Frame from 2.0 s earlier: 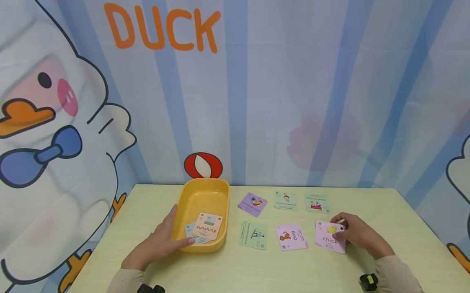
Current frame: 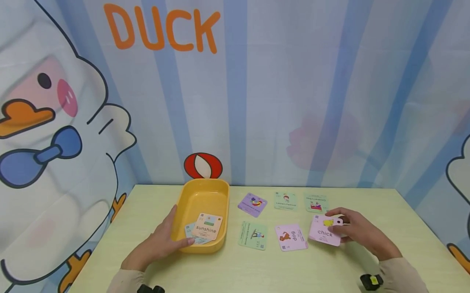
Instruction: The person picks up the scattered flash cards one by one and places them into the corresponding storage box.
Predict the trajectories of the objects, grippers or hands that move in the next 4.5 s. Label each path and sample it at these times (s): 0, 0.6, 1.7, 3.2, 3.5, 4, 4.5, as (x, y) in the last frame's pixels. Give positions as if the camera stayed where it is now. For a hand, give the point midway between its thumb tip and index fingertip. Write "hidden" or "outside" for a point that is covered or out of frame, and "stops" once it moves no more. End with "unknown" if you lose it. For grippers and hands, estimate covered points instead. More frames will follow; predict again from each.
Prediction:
pink chick flash card: (325, 230) (317, 225) (292, 218) (260, 212) (254, 212) (246, 212) (238, 213)
right hand: (318, 216) (310, 211) (289, 205) (260, 201) (254, 200) (246, 201) (239, 201)

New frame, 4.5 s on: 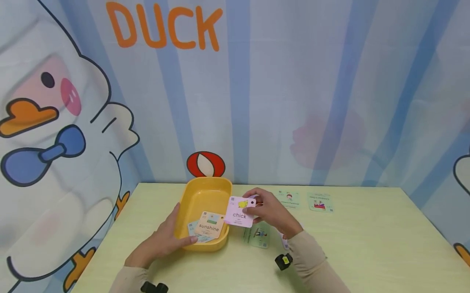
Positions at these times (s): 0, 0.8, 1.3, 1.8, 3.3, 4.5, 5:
pink chick flash card: (240, 212) (225, 212) (217, 210) (209, 212) stops
right hand: (242, 200) (228, 200) (221, 199) (214, 200) stops

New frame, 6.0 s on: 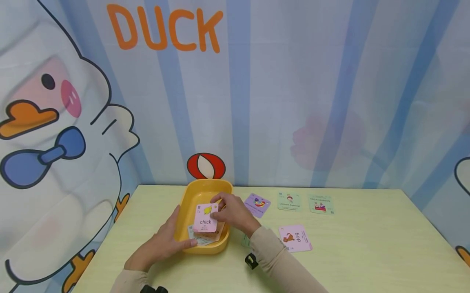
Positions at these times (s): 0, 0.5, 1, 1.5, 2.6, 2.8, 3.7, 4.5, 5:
pink chick flash card: (206, 218) (206, 221) (207, 229) stops
right hand: (212, 205) (212, 207) (212, 208) (212, 209) (243, 208) (251, 206) (287, 200) (306, 195) (314, 194)

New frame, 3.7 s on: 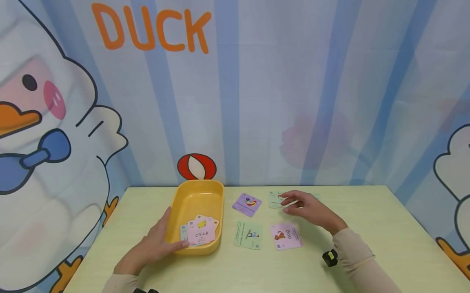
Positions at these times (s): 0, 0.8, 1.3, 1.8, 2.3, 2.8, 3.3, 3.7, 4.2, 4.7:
right hand: (277, 198) (296, 193) (304, 192) stops

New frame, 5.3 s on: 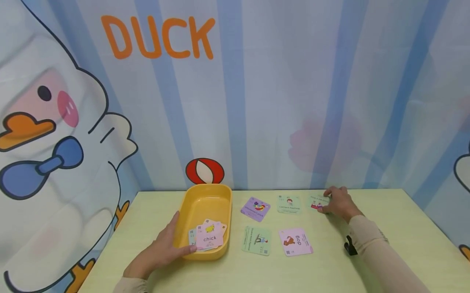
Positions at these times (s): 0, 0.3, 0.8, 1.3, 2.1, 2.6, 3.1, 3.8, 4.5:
green birthday cake flash card: (319, 203) (319, 203) (319, 203) (318, 203) (318, 202) (313, 199) (307, 196) (293, 191) (279, 192)
right hand: (315, 198) (315, 198) (316, 197) (317, 194) (315, 193) (311, 189) (307, 186) (295, 182) (282, 183)

